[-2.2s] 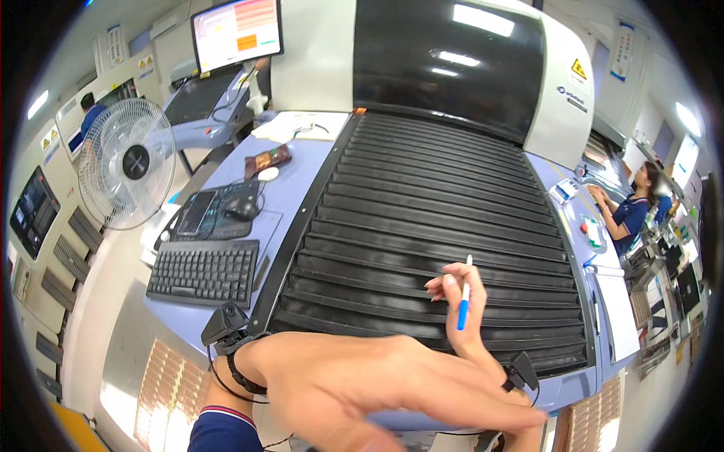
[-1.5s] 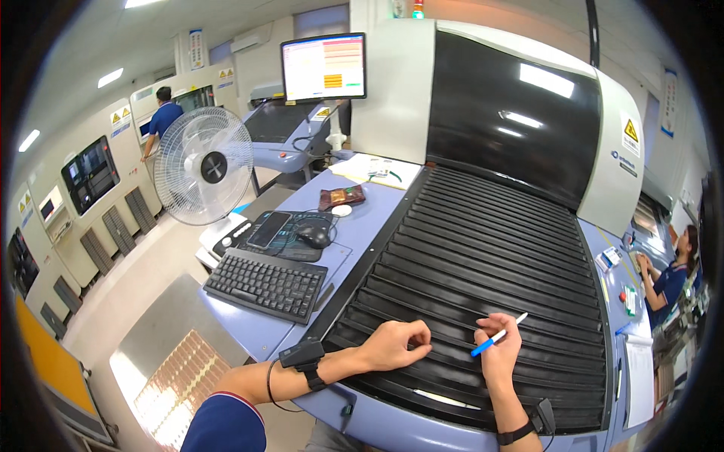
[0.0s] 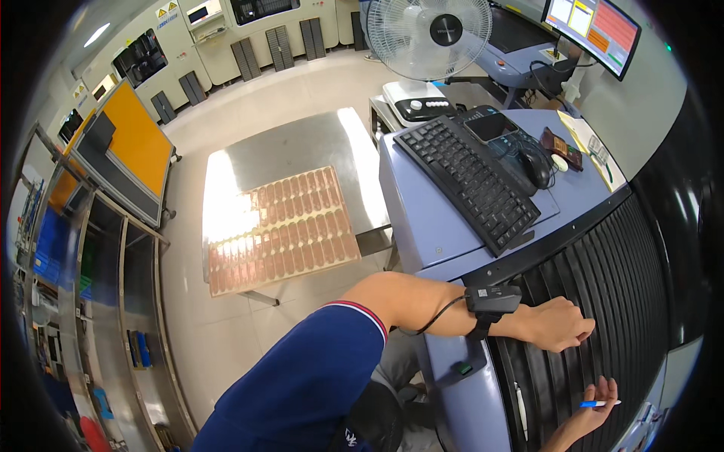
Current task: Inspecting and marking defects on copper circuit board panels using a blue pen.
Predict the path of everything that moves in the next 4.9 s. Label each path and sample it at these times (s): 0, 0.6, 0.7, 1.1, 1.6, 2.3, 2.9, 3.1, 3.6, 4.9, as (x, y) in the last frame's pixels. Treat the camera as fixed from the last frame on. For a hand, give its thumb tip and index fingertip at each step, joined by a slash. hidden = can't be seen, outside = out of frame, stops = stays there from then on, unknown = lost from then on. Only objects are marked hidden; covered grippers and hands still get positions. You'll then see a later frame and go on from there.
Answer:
white pen with blue cap: (600, 403) (604, 411) (603, 404) (599, 401) (601, 399) (605, 399) (580, 402) (573, 403) (576, 394) (579, 394)
copper circuit board panel: hidden (646, 269) (646, 269) (646, 269) (645, 345) (643, 353) (620, 337) (620, 342) (618, 339) (617, 334)
left hand: (571, 345)/(574, 336) (574, 341)/(577, 331) (583, 314)/(585, 295) (565, 289)/(578, 249) (595, 257)/(595, 231) (586, 312)/(604, 285) (549, 308)/(557, 269) (545, 305)/(551, 268) (549, 294)/(551, 259) (557, 337)/(564, 327)
right hand: (594, 386)/(612, 378) (600, 396)/(616, 388) (599, 395)/(615, 388) (600, 383)/(611, 380) (606, 385)/(612, 384) (605, 377)/(599, 371) (580, 390)/(587, 389) (575, 391)/(578, 393) (575, 385)/(578, 390) (577, 384)/(590, 378)

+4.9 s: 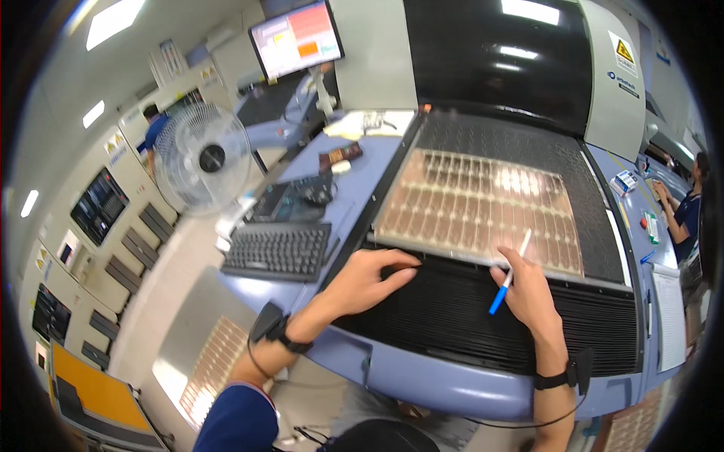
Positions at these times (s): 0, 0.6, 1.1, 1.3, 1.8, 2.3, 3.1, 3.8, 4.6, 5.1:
white pen with blue cap: (510, 272) (465, 311) (471, 312) (477, 313) (480, 313) (477, 314) (475, 313) (481, 312) (523, 272) (531, 273)
left hand: (411, 274)/(414, 262) (444, 307)/(441, 304) (449, 310)/(444, 307) (454, 308)/(443, 307) (454, 309)/(444, 308) (453, 313)/(441, 310) (448, 308)/(444, 306) (455, 307)/(449, 305) (429, 285)/(421, 282) (422, 291)/(420, 289)
right hand: (496, 271)/(505, 254) (453, 312)/(463, 311) (457, 313)/(457, 302) (462, 309)/(459, 298) (464, 312)/(461, 300) (461, 314)/(459, 301) (458, 310)/(461, 300) (465, 309)/(465, 299) (498, 261)/(498, 255) (635, 269)/(608, 247)

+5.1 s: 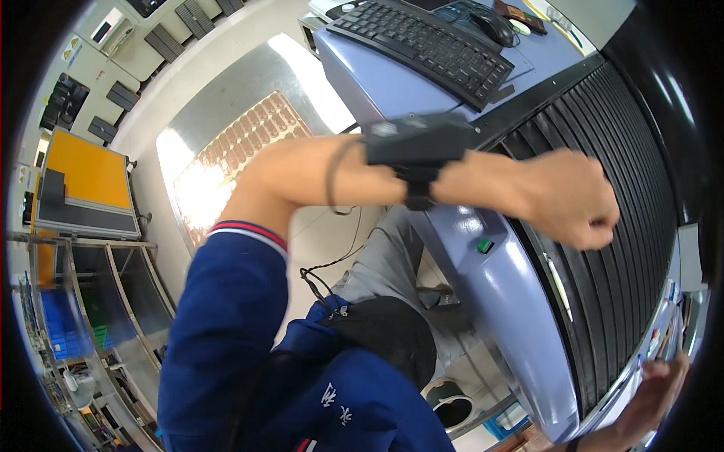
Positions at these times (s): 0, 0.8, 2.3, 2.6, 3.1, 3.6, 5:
white pen with blue cap: (621, 287) (620, 294) (596, 281) (598, 282) (599, 283) (613, 289) (630, 283)
copper circuit board panel: hidden hidden hidden hidden hidden (680, 150) (636, 183)
left hand: (601, 238)/(589, 229) (586, 232)/(588, 225) (570, 239)/(571, 232) (571, 236)/(571, 228) (585, 201)/(583, 194) (578, 155)/(575, 150) (615, 115)/(602, 102)

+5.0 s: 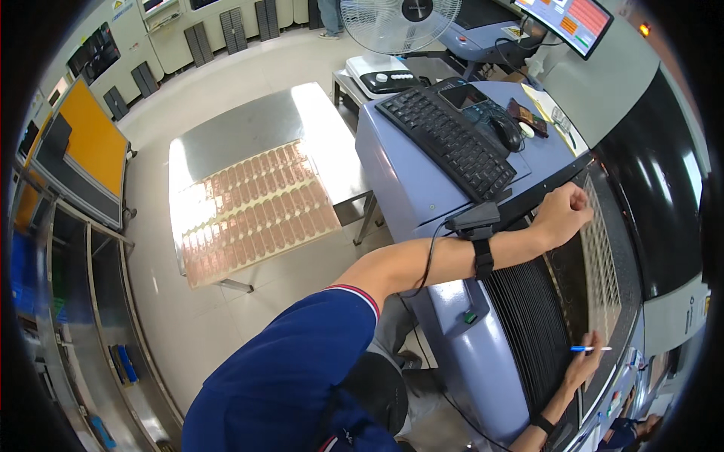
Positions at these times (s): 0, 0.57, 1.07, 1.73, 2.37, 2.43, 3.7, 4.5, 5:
white pen with blue cap: (589, 348) (545, 414) (537, 409) (545, 415) (542, 430) (543, 428) outside hidden hidden
copper circuit board panel: (601, 266) (509, 250) (493, 258) (506, 262) (242, 127) (238, 151) (263, 207) stops
left hand: (590, 214)/(581, 202) (408, 249)/(414, 235) (382, 212)/(400, 206) (398, 217)/(412, 197) (198, 219)/(208, 209) (201, 234)/(209, 226) (240, 271)/(243, 257) (431, 120)/(434, 141) (435, 165)/(430, 173)
right hand: (587, 338)/(598, 332) (551, 408)/(544, 392) (531, 384)/(531, 381) (536, 387)/(535, 386) (543, 405)/(541, 400) (544, 404)/(541, 399) outside unknown

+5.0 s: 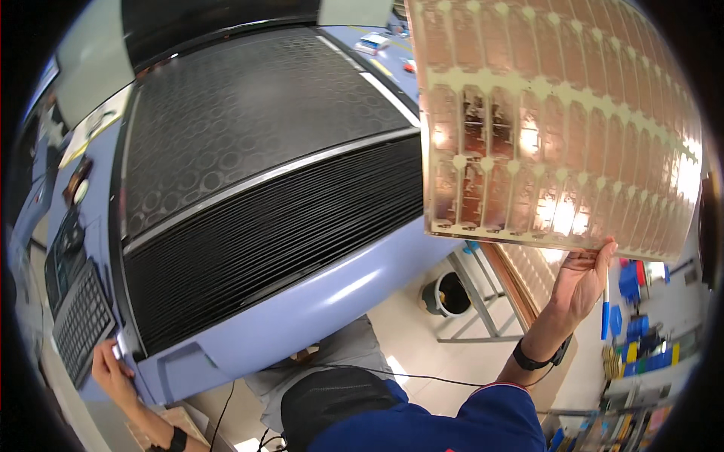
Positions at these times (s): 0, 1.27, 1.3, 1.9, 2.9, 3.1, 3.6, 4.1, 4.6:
white pen with blue cap: (606, 296) (532, 272) (535, 273) (497, 222) (234, 187) (226, 218) (224, 225) (239, 220) (237, 250)
copper circuit board panel: (554, 130) (392, 84) (391, 95) (307, 218) (206, 134) (196, 149) (211, 140) (184, 122) (184, 122)
left hand: (103, 344)/(112, 343) (118, 335)/(123, 344) (119, 335)/(123, 343) (122, 340)/(126, 347) (116, 341)/(123, 346) (112, 342)/(121, 347) (88, 360)/(81, 357) (200, 214)/(193, 198) (203, 248)/(197, 236)
right hand: (614, 246)/(610, 236) (515, 230)/(508, 209) (519, 232)/(511, 214) (462, 219)/(446, 202) (213, 196)/(221, 167) (206, 232)/(210, 192) (208, 237)/(208, 196) (211, 213)/(198, 193) (216, 246)/(207, 236)

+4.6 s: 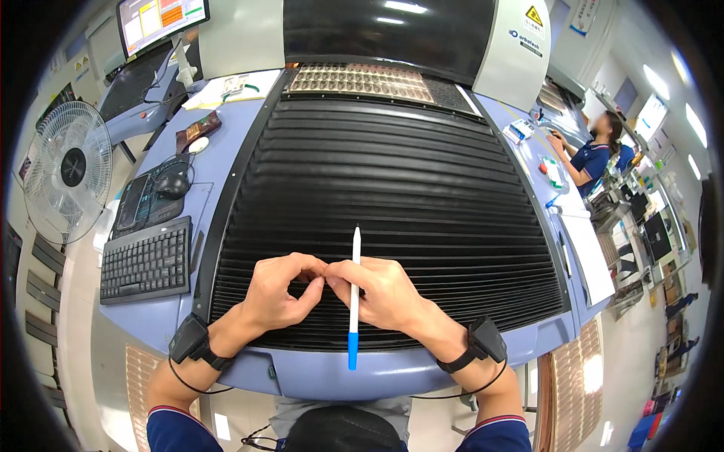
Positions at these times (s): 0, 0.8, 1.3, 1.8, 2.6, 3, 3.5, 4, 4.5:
white pen with blue cap: (354, 297) (345, 303) (377, 289) (385, 285) (382, 284) (379, 285) (381, 285) (378, 288) (377, 290)
left hand: (320, 277)/(321, 266) (319, 285)/(318, 277) (340, 273)/(337, 261) (338, 276)/(336, 266) stops
right hand: (335, 283)/(331, 271) (331, 294)/(328, 284) (354, 266)/(346, 259) (355, 263)/(352, 260) (353, 261)/(351, 259) (353, 264)/(349, 260) stops

